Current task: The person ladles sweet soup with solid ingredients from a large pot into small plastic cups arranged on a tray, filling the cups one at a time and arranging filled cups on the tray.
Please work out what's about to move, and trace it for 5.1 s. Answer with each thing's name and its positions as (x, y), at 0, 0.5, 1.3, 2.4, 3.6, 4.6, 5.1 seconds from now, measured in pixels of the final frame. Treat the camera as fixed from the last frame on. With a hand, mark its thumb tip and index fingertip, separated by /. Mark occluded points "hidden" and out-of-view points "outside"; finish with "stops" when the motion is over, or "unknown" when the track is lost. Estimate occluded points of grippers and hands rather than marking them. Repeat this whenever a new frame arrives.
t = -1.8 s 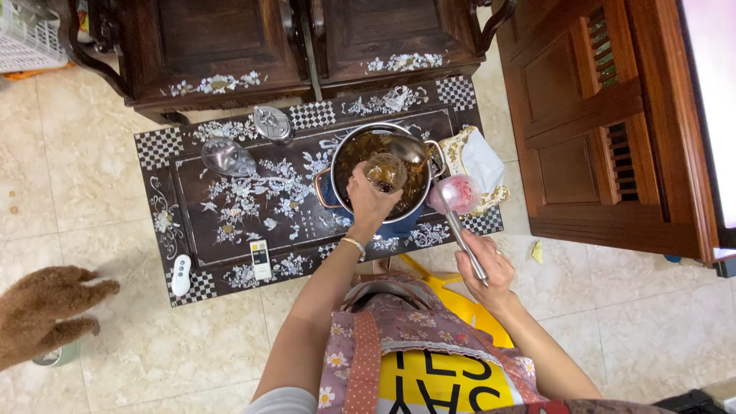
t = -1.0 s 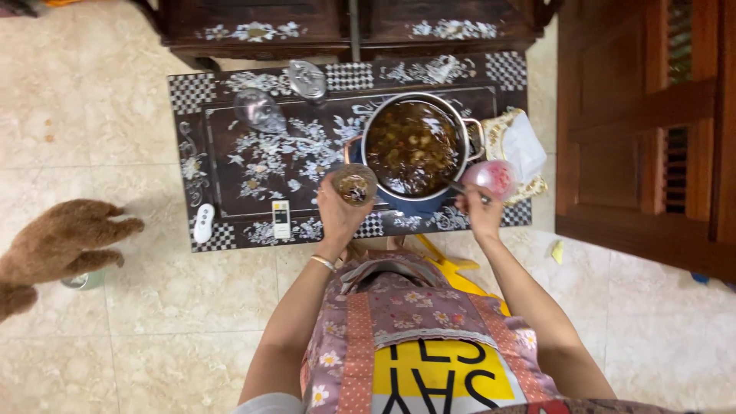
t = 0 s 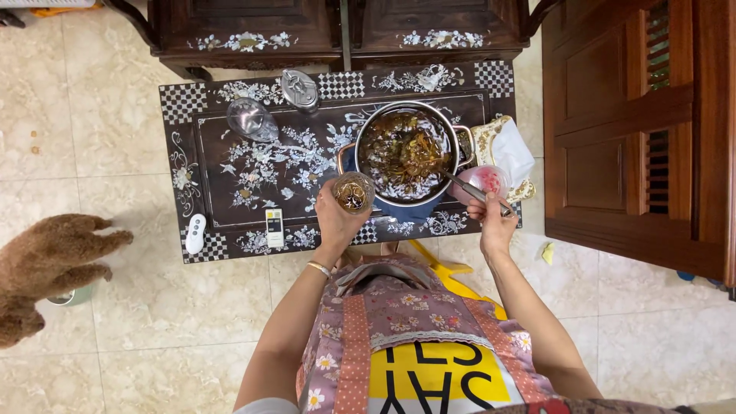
steel ladle: (449, 176) (452, 175) (439, 175) (427, 155) (426, 157) (450, 152) (477, 140)
clear plastic cup: (353, 192) (359, 192) (336, 158) (344, 96) stops
tall clear glass: (252, 120) (252, 120) (252, 120) (252, 120) (244, 105) (367, 142) (414, 136)
left hand: (368, 206)/(333, 180) (374, 207)/(341, 177) (351, 178)/(313, 144) (357, 116)/(329, 87) (266, 111)/(218, 90) (377, 164)/(351, 118) (422, 157)/(400, 114)
right hand: (491, 193)/(484, 191) (484, 195)/(479, 190) (445, 217)/(446, 200) (434, 189)/(439, 172) (461, 180)/(456, 176) (501, 178)/(491, 179) (535, 189)/(527, 177)

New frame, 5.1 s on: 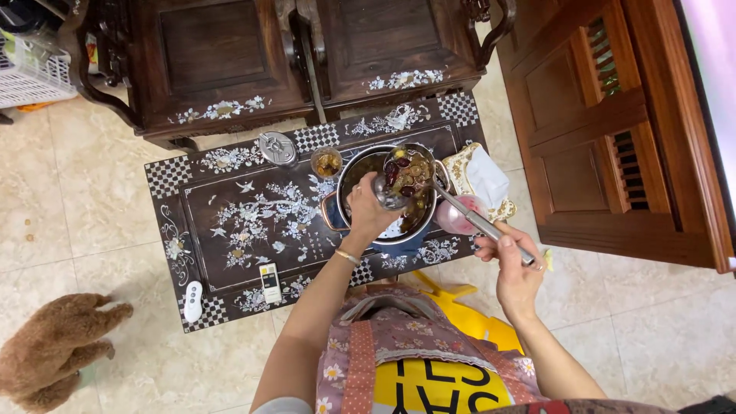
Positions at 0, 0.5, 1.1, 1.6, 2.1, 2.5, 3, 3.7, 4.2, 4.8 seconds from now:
steel ladle: (446, 195) (442, 211) (418, 206) (415, 211) (406, 218) (401, 218) (382, 239) (377, 240) (375, 243) (370, 243)
tall clear glass: (391, 191) (390, 192) (324, 132) (362, 112) (355, 120) (364, 124) stops
left hand: (401, 209)/(375, 172) (403, 211)/(366, 168) (345, 157)/(306, 113) (371, 132)/(348, 97) (364, 140)/(341, 105) (358, 144)/(336, 114) (406, 270)/(405, 270) (379, 270)/(376, 266) (377, 270)/(374, 266) (373, 272)/(370, 270)
right hand: (507, 237)/(498, 225) (475, 273)/(479, 253) (421, 240)/(423, 222) (420, 235)/(423, 219) (440, 233)/(433, 230) (443, 237)/(433, 234) (440, 283)/(434, 275) (490, 216)/(502, 214) (493, 206)/(504, 202) (497, 205)/(506, 202)

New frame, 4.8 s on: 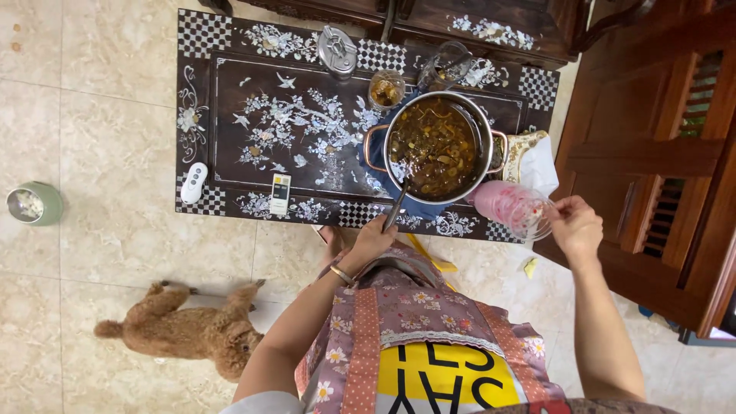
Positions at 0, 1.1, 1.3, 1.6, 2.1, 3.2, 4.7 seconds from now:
steel ladle: (401, 197) (407, 187) (404, 190) (408, 192) (402, 180) (406, 182) (415, 168)
long metal spoon: (451, 66) (451, 66) (459, 61) (470, 54) (489, 126) (462, 178) (469, 159)
clear plastic cup: (532, 219) (359, 123) stops
left hand: (395, 227)/(390, 223) (390, 228)/(389, 219) (385, 230)/(385, 220) (382, 235)/(385, 219) (386, 215)/(384, 210) (391, 217)/(387, 206) (409, 196)/(412, 171)
right hand: (548, 209)/(558, 209) (370, 122)/(384, 110) (445, 68)/(469, 51) (465, 60)/(469, 45) (521, 138)/(516, 139) (493, 184)/(478, 183) (507, 169)/(492, 166)

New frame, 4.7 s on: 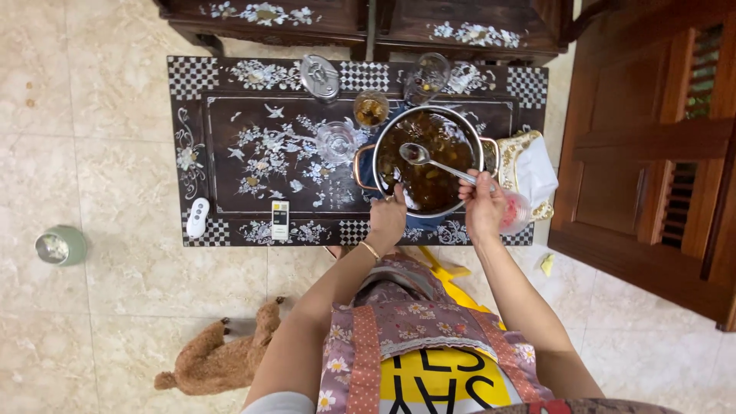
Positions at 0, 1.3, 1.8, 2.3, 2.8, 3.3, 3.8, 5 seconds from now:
steel ladle: (398, 181) (414, 207) (408, 205) stops
long metal spoon: (445, 168) (492, 184) (458, 193) (446, 198) (454, 198) (374, 154) (458, 188) (448, 194)
left hand: (395, 208)/(395, 184) (400, 230)/(403, 220) (395, 236)/(396, 225) (390, 238)/(384, 223) (390, 241)/(391, 226) (389, 243)/(383, 227) (389, 245)/(388, 227) (391, 247)/(390, 228)
right hand: (486, 174)/(472, 171) (518, 198)/(510, 193) (475, 201)/(470, 196) (468, 205)/(459, 203) (484, 209)/(474, 205) (398, 161)/(392, 155) (479, 205)/(474, 197) (463, 201)/(459, 196)

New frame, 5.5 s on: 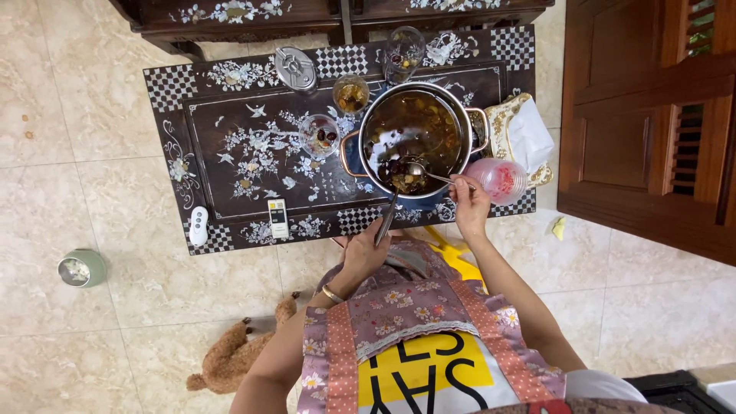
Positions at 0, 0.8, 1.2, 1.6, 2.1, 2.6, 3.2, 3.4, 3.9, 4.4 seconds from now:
long metal spoon: (436, 177) (434, 165) (351, 151) (442, 165) (448, 186) (443, 183) stops
right hand: (460, 181)/(453, 178) (468, 173)/(457, 171) (366, 162)/(361, 151) (462, 180)/(457, 172) (466, 196)/(460, 191) (460, 195)/(457, 189) (467, 198)/(465, 198) (511, 192)/(528, 197) (520, 179)/(532, 179) (525, 181)/(534, 182)

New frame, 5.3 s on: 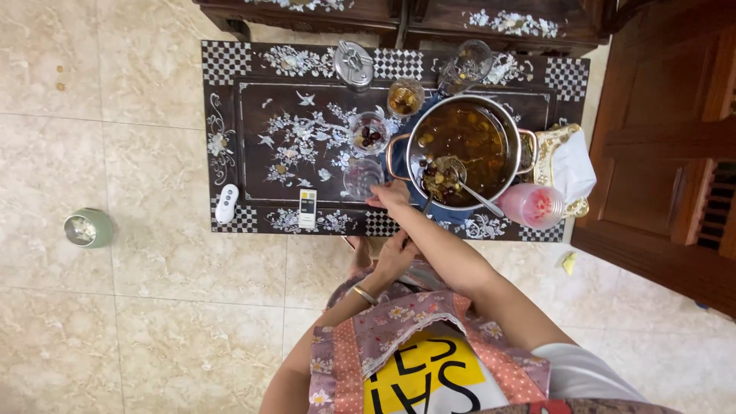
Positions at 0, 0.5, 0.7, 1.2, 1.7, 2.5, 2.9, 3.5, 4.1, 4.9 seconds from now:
steel ladle: (430, 199) (424, 197) (426, 197) (422, 192) (425, 185) (428, 188) (425, 187) (425, 189) (430, 180) (425, 189)
long metal spoon: (474, 194) (474, 194) (475, 173) (474, 164) (486, 175) (470, 184) (481, 178) (471, 178) (476, 173) (484, 168)
clear plastic cup: (363, 178) (380, 186) stops
left hand: (416, 242)/(413, 231) (414, 238)/(416, 223) (412, 240)/(410, 222) (400, 234)/(398, 216) (408, 224)/(403, 204) (413, 230)/(408, 207) (411, 228)/(405, 205) (411, 236)/(406, 209) (412, 228)/(408, 203) (407, 233)/(402, 209)
right hand: (372, 186)/(376, 191) (466, 210)/(468, 218) (497, 193)/(495, 190) (501, 159)/(496, 169) (519, 181)/(507, 178) (499, 187)/(485, 186) (508, 185)/(497, 181) (496, 181)/(485, 179) (503, 180)/(492, 176) (516, 168)/(502, 166)

